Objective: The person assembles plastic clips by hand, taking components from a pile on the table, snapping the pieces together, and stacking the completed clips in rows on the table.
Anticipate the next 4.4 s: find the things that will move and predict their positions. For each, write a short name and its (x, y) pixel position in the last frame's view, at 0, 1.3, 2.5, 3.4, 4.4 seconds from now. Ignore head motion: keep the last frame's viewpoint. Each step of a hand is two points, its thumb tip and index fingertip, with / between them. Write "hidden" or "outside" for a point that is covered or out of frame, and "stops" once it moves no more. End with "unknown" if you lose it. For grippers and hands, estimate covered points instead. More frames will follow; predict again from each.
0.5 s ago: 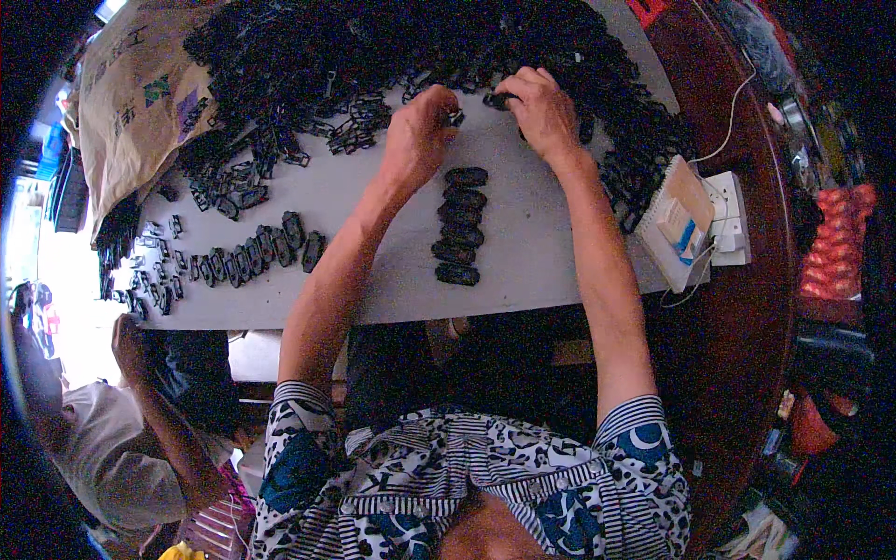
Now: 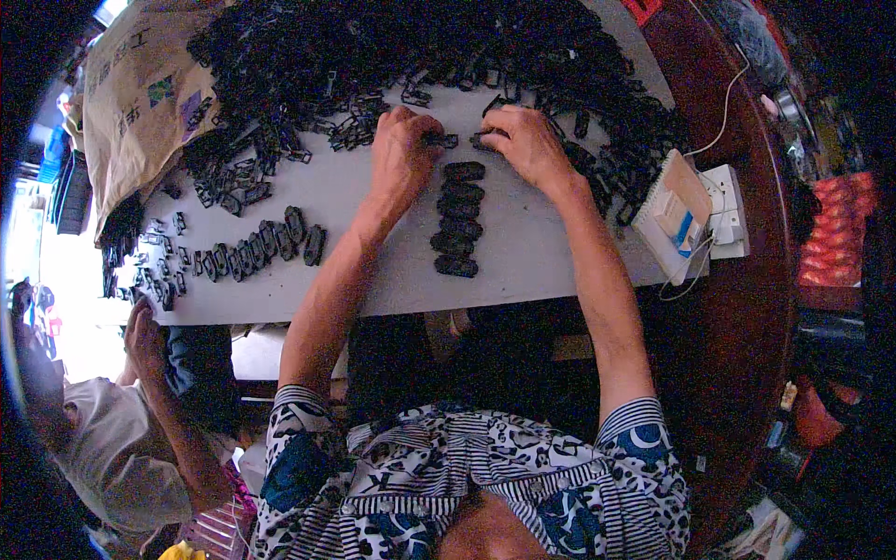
black plastic clip body: (484, 140) (451, 138) (420, 252) (371, 335) (371, 335)
short row of black clips: (458, 218) (458, 218) (388, 251) (332, 351) (332, 351)
left hand: (431, 149)/(433, 129) (431, 151)/(432, 124) (375, 274)/(386, 251) (305, 285)/(304, 271) (146, 285)/(141, 276)
right hand: (484, 140)/(487, 127) (465, 145)/(464, 129) (416, 212)/(426, 175) (434, 189)/(446, 161) (526, 230)/(530, 216)

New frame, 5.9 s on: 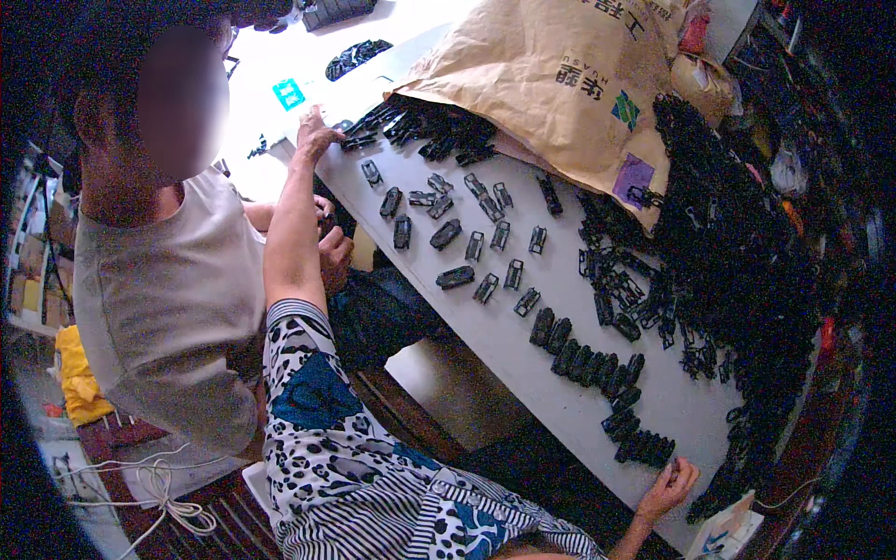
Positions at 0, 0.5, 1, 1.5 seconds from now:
smartphone: (353, 106) (356, 107) (351, 106) (382, 95)
left hand: (343, 133)/(324, 107) (348, 134)/(327, 102) (339, 117)/(331, 124) (381, 120)/(341, 97)

